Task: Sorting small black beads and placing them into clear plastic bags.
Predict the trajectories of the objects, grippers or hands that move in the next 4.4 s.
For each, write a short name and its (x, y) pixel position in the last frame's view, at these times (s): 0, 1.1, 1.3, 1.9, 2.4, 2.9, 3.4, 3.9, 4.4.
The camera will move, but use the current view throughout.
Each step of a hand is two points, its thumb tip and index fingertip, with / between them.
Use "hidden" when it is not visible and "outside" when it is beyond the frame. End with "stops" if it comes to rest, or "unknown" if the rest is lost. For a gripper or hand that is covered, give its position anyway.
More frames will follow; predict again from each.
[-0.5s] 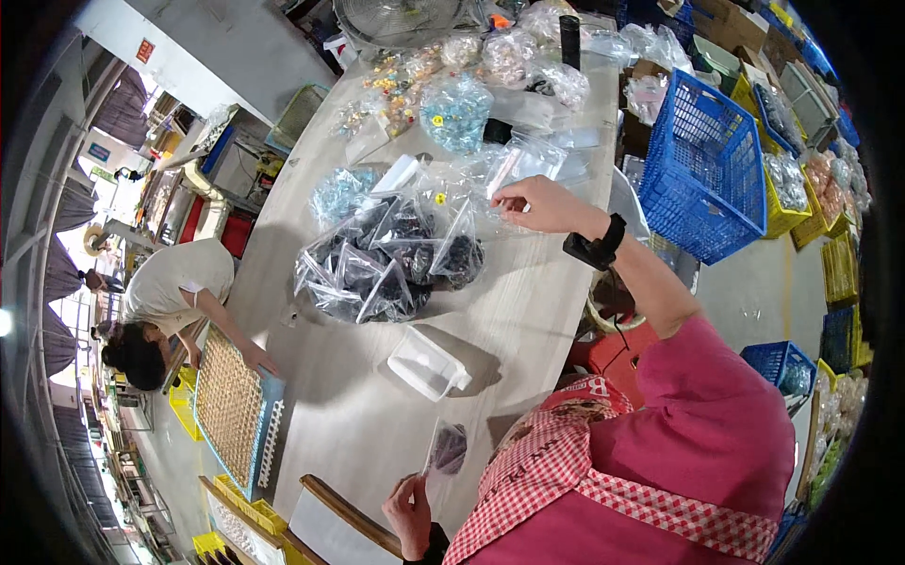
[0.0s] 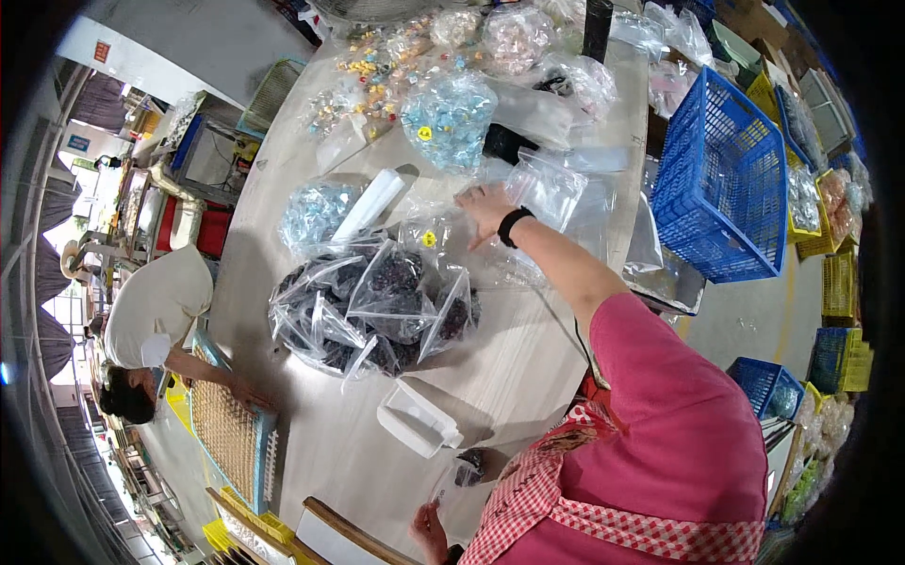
small clear bag of black beads: (468, 468) (470, 473) (462, 476) (439, 459) (439, 496) (455, 513) hidden hidden hidden
empty clear plastic bag: (532, 113) (521, 105) (516, 111) (526, 113) (484, 249) hidden hidden hidden hidden
left hand: (432, 506)/(434, 504) (427, 508)/(431, 504) (429, 507)/(436, 503) (420, 512)/(419, 508) (444, 521)/(421, 518) (549, 520)/(546, 516) (596, 513)/(595, 509) (607, 490)/(605, 487) (612, 504)/(610, 499)
right hand: (473, 245)/(456, 196) (535, 122)/(533, 98) (536, 142)/(525, 115) (544, 138)/(531, 118) (498, 224)/(477, 210) (509, 515)/(503, 514) (484, 527)/(489, 526) (487, 518)/(494, 518) (503, 529)/(509, 529)

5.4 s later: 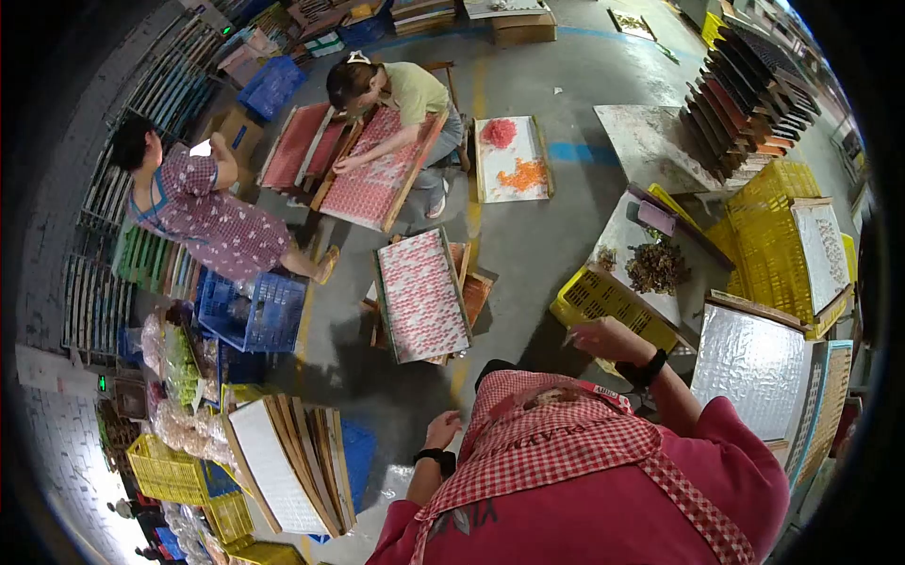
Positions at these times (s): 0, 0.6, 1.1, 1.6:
left hand: (458, 420)/(458, 412) (434, 319)/(434, 316) (502, 178)/(504, 180) (512, 113)/(513, 118)
right hand: (580, 346)/(574, 336) (525, 120)/(515, 121) (589, 35)/(583, 38) (627, 5)/(622, 6)

